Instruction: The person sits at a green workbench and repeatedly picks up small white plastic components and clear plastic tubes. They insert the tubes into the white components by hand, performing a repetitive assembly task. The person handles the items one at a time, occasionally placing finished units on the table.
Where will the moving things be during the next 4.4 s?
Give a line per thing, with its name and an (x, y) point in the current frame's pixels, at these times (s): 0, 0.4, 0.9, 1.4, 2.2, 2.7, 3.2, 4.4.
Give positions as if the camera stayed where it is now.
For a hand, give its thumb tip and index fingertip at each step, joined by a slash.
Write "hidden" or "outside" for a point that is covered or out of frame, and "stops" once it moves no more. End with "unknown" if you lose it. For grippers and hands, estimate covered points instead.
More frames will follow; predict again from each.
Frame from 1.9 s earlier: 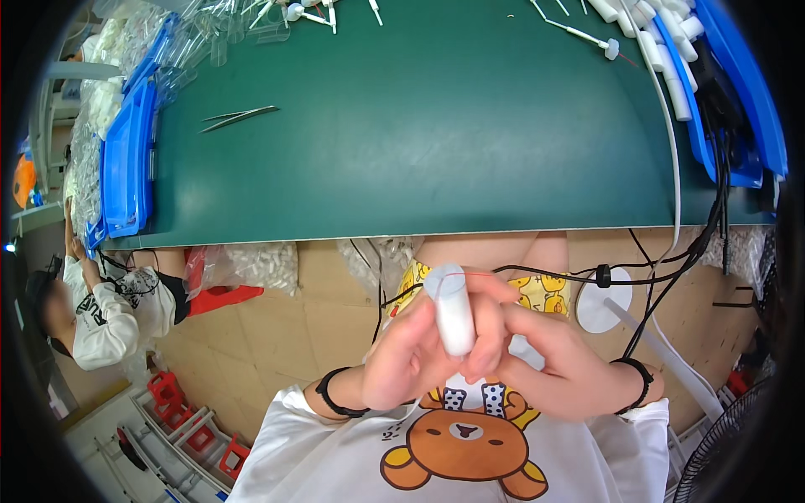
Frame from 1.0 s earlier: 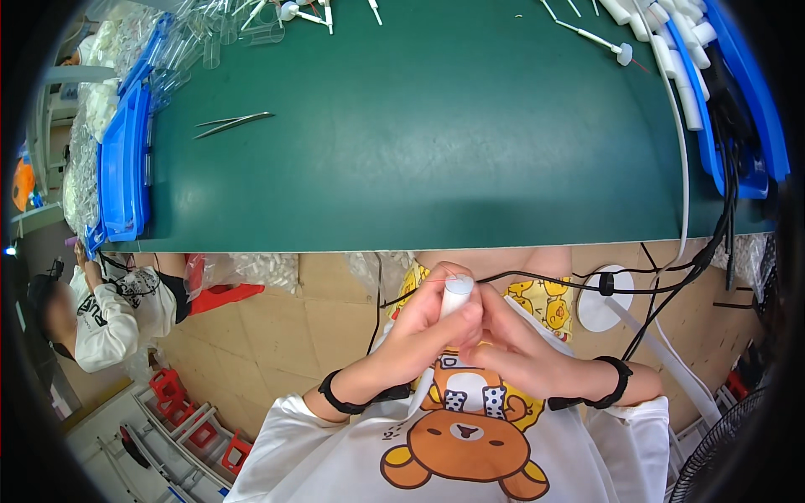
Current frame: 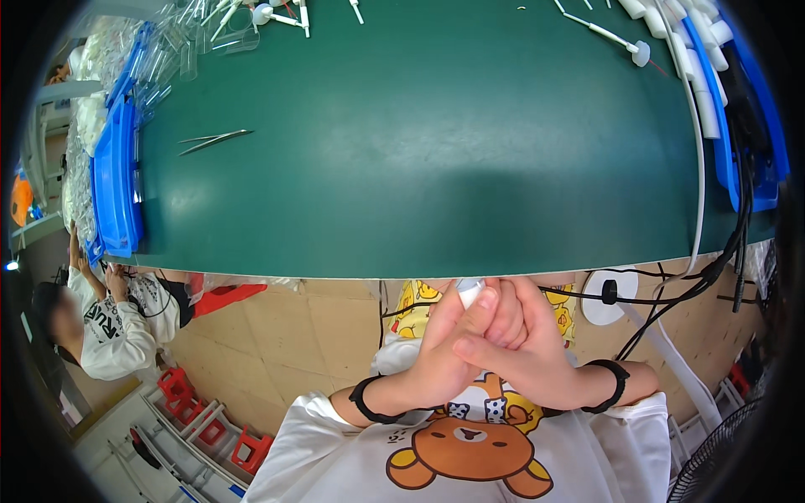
assembled white unit in clear tube: (469, 293) (470, 293) (462, 282) (462, 292) (437, 312) hidden hidden hidden
left hand: (485, 286)/(494, 312) (486, 281)/(500, 314) (475, 267)/(487, 304) (480, 298)/(475, 316) (449, 322)/(454, 310) (382, 282)/(358, 253) (355, 367)/(340, 335) (414, 226)/(422, 215)
right hand: (458, 348)/(472, 272) (470, 348)/(470, 274) (450, 317)/(447, 281) (432, 350)/(454, 285) (439, 363)/(446, 322) (497, 316)/(490, 317) (510, 276)/(517, 247) outside

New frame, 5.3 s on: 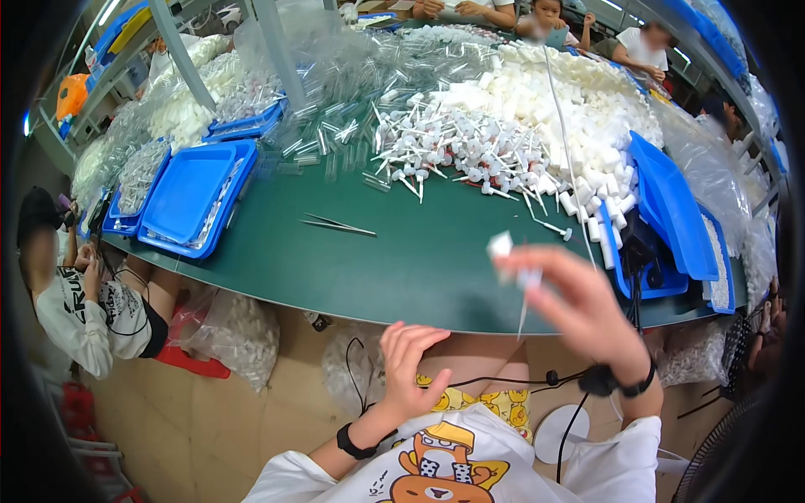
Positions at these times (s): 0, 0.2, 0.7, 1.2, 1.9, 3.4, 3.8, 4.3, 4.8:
white slotted cylinder: (501, 246) (463, 360) (476, 380) (480, 377) (469, 371) (492, 366) (495, 370) (493, 380) (498, 373)
white stemmed cap with red wire: (528, 280) (494, 395) (528, 382) (518, 375) (494, 391) (501, 351) (498, 359) (503, 370) (518, 368)
left hand: (449, 369)/(441, 328) (439, 374)/(459, 335) (469, 383)/(480, 356) (478, 379)/(486, 356) (471, 371)/(477, 347) (490, 365)/(495, 340) (495, 369)/(491, 335) (507, 392)/(491, 354) (505, 386)/(502, 357)
right hand: (528, 294)/(514, 265) (492, 411)/(475, 384) (524, 396)/(510, 371) (518, 388)/(509, 358) (491, 405)/(491, 377) (497, 363)/(498, 338) (507, 358)/(496, 346) (507, 375)/(498, 361) (516, 384)/(514, 354)

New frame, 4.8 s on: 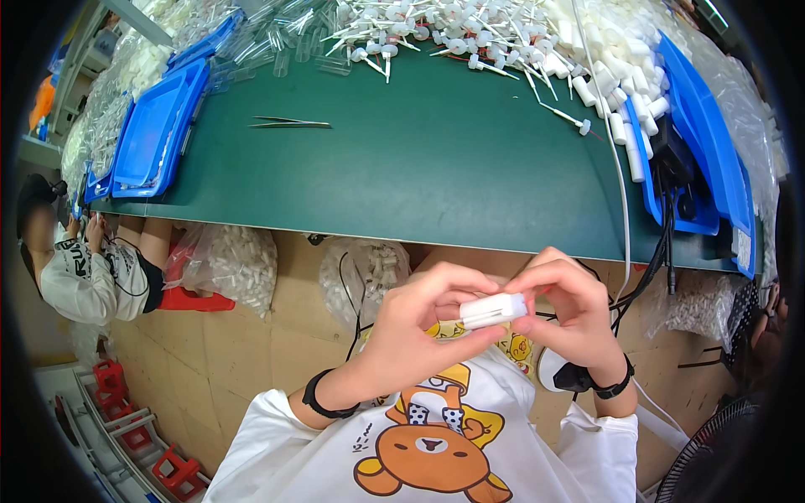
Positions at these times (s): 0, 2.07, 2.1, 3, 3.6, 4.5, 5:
white slotted cylinder: (487, 311) (474, 207) (463, 194) (350, 104) (400, 154) (565, 353) (527, 340)
white stemmed cap with red wire: (514, 306) (486, 181) (472, 167) (340, 96) (388, 136) (606, 357) (567, 346)
clear plastic tube: (333, 68) (333, 68) (333, 68) (327, 66) (364, 93) (460, 331) (479, 330)
left hand: (495, 330)/(493, 289) (448, 258)/(439, 215) (444, 257)/(439, 217) (438, 240)/(453, 225) (430, 274)/(429, 230) (443, 342)/(462, 294) (475, 368)/(493, 287)
right hand: (510, 328)/(509, 287) (470, 199)/(481, 189) (459, 183)/(471, 175) (335, 110)/(339, 88) (387, 159)/(379, 119) (545, 411)/(579, 340) (512, 368)/(541, 330)

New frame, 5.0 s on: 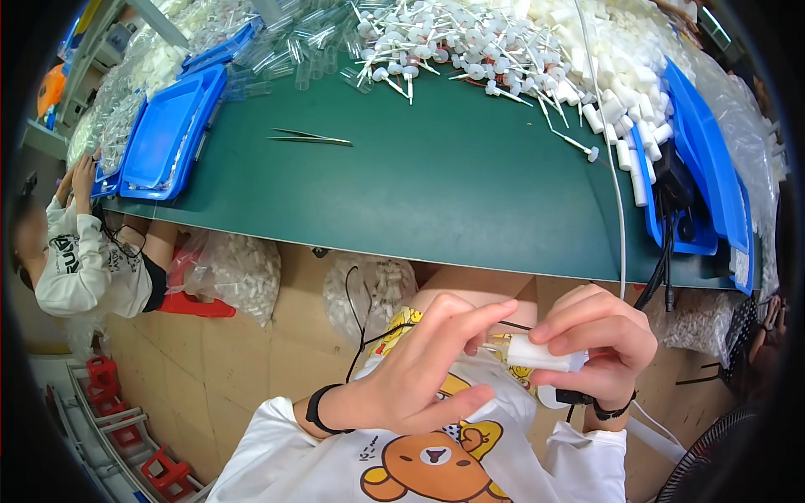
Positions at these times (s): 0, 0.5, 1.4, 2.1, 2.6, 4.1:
white slotted cylinder: (538, 353) (531, 364) (512, 364) (499, 366) (496, 340) (472, 310)
white stemmed cap with red wire: (575, 358) (564, 366) (547, 363) (529, 352) (513, 327) (471, 298)
clear plastic tube: (496, 345) (508, 361) (495, 364) (488, 367) (493, 340) (478, 293)
left hand: (490, 380)/(508, 305) (502, 380)/(515, 339) (505, 386)/(507, 347) (509, 384)/(525, 342) (515, 348)/(526, 314) (485, 312)/(479, 310)
right hand: (523, 380)/(552, 344) (527, 385)/(544, 353) (522, 378)/(530, 356) (521, 368)/(511, 366) (529, 317)/(477, 319) (444, 315)/(458, 290)

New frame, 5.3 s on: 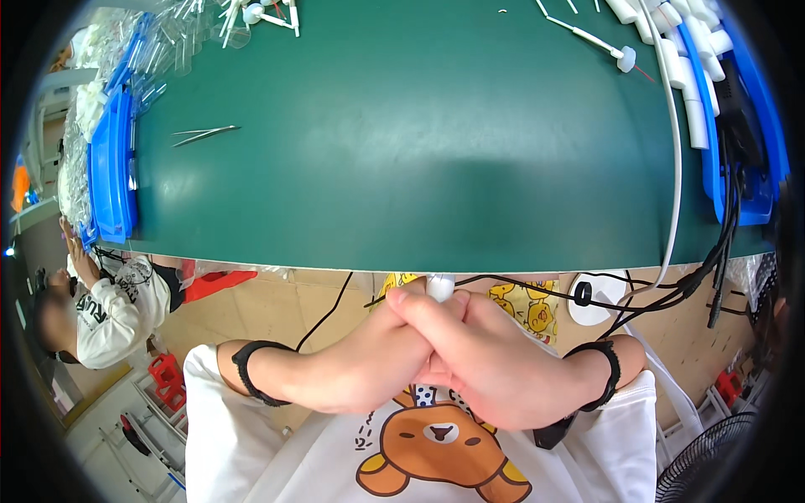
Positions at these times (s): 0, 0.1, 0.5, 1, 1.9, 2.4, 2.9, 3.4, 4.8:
white slotted cylinder: (440, 290) (439, 291) (451, 320) (410, 313) (439, 302) (440, 301) (449, 298) (425, 292) (436, 274)
white stemmed cap with red wire: (440, 278) (440, 277) (458, 294) (414, 291) (431, 294) (432, 293) (437, 291) (426, 277) (436, 265)
clear plastic tube: hidden hidden (450, 325) (410, 317) hidden hidden hidden (425, 294) hidden
left hand: (451, 311)/(465, 324) (457, 309)/(470, 308) (443, 318)/(457, 307) (431, 316)/(434, 310) (465, 301)/(465, 316) (466, 291)/(471, 315) (477, 294)/(476, 316) (450, 287)/(446, 318) (444, 284)/(456, 294)
right hand: (400, 305)/(392, 321) (403, 306)/(404, 321) (416, 348)/(427, 296) (411, 337)/(417, 295) (429, 339)/(431, 289) (440, 325)/(448, 291) (447, 333)/(451, 278) (403, 312)/(412, 293) (415, 283)/(412, 287)

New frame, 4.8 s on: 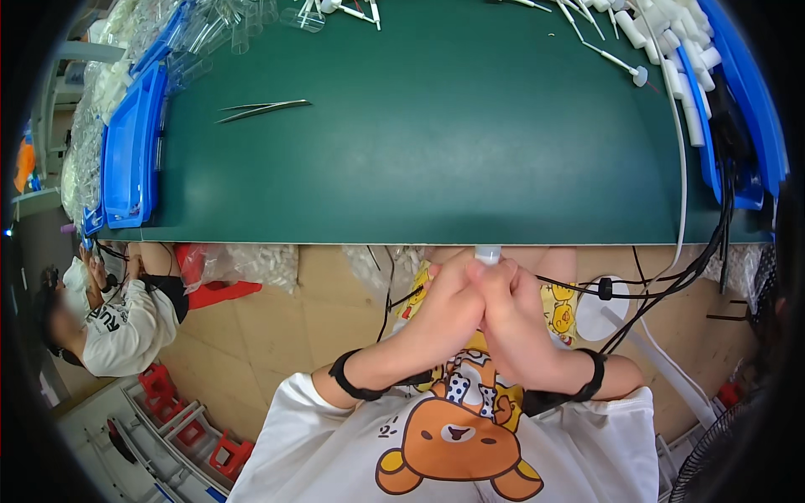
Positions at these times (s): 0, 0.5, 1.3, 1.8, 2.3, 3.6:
white slotted cylinder: (488, 262) (467, 320) (440, 408) (439, 404) (432, 359) hidden
white stemmed cap with red wire: (488, 253) (474, 304) (461, 409) (461, 402) (449, 355) hidden
clear plastic tube: hidden hidden (437, 408) (436, 404) (430, 360) hidden
left hand: (494, 272)/(504, 281) (501, 322)/(496, 323) (455, 420)/(474, 399) (451, 418)/(459, 401) (446, 373)/(439, 350) (503, 319)/(542, 276)
right hand: (473, 266)/(463, 276) (444, 351)/(450, 298) (492, 396)/(487, 383) (502, 395)/(502, 385) (497, 370)/(489, 358) (539, 253)/(571, 152)

